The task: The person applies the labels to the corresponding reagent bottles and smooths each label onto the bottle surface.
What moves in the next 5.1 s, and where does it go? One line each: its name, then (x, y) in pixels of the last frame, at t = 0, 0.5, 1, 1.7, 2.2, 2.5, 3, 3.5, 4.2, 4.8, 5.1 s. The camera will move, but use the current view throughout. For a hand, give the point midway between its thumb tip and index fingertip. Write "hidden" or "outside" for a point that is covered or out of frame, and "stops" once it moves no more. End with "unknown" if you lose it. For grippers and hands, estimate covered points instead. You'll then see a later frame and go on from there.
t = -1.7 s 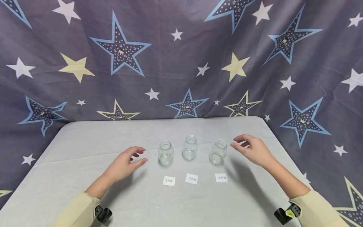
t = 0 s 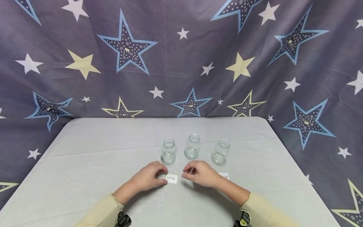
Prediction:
white printed label: (172, 179) (171, 179) (172, 178) (173, 173) (171, 169) (171, 169) (170, 173) (170, 173) (170, 171) (172, 169) (174, 168)
right hand: (180, 174) (172, 178) (170, 178) (172, 174) (171, 170) (170, 169) (167, 173) (167, 173) (166, 170) (174, 167) (176, 166)

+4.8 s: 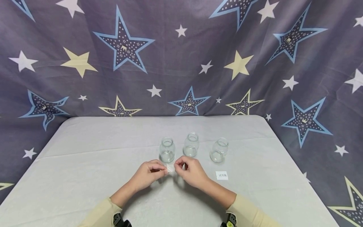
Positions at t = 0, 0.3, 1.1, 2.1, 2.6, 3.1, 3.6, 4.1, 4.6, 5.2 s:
white printed label: (171, 168) (172, 167) (178, 164) (181, 165) (180, 167) (179, 166) (177, 166) (173, 165) stops
left hand: (165, 171) (165, 172) (163, 173) (159, 179) (156, 180) (155, 173) (163, 169) (167, 166) (166, 166) (164, 165)
right hand: (172, 166) (175, 166) (181, 162) (184, 162) (183, 163) (182, 163) (179, 163) (173, 167) (171, 169) (172, 165)

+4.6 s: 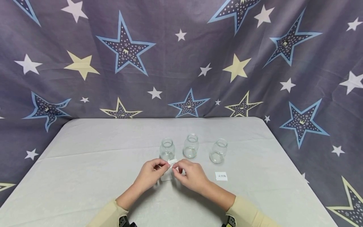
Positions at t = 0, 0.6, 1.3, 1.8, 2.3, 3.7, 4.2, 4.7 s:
white printed label: (172, 163) (171, 164) (169, 162) (168, 159) (167, 159) stops
left hand: (166, 166) (164, 166) (161, 164) (160, 161) (159, 160) (159, 150) stops
right hand: (171, 169) (172, 166) (172, 160) (170, 158) (170, 157) (170, 151) (168, 150) (172, 148)

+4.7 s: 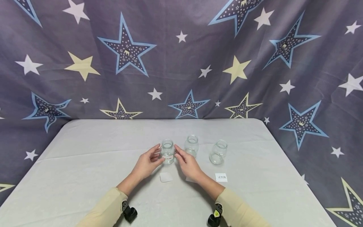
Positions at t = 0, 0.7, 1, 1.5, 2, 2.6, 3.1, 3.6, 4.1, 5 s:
white printed label: (189, 179) (189, 179) (189, 179) (189, 179) (189, 179) (189, 179) (192, 177) (192, 177) (193, 176) (192, 170)
left hand: (159, 151) (159, 153) (159, 152) (156, 152) (160, 162) (178, 173) (183, 176) (183, 176) (182, 177) (186, 174)
right hand: (172, 149) (171, 151) (171, 150) (172, 153) (178, 160) (188, 169) (191, 175) (191, 177) (193, 173) (190, 172)

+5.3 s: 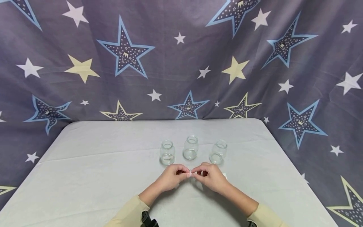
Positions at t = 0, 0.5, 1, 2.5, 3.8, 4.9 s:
white printed label: (192, 173) (191, 173) (191, 173) (195, 167) (202, 163) (201, 164)
right hand: (188, 174) (187, 174) (188, 174) (196, 167) (205, 161) (203, 163)

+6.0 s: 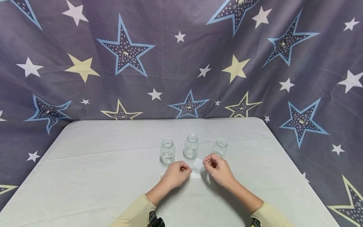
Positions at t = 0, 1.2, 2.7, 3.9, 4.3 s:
white printed label: (199, 164) (194, 161) (194, 158) (193, 155) (193, 155)
left hand: (187, 170) (189, 161) (186, 161) (185, 156) (184, 155)
right hand: (200, 162) (192, 165) (196, 159) (194, 155) (194, 154)

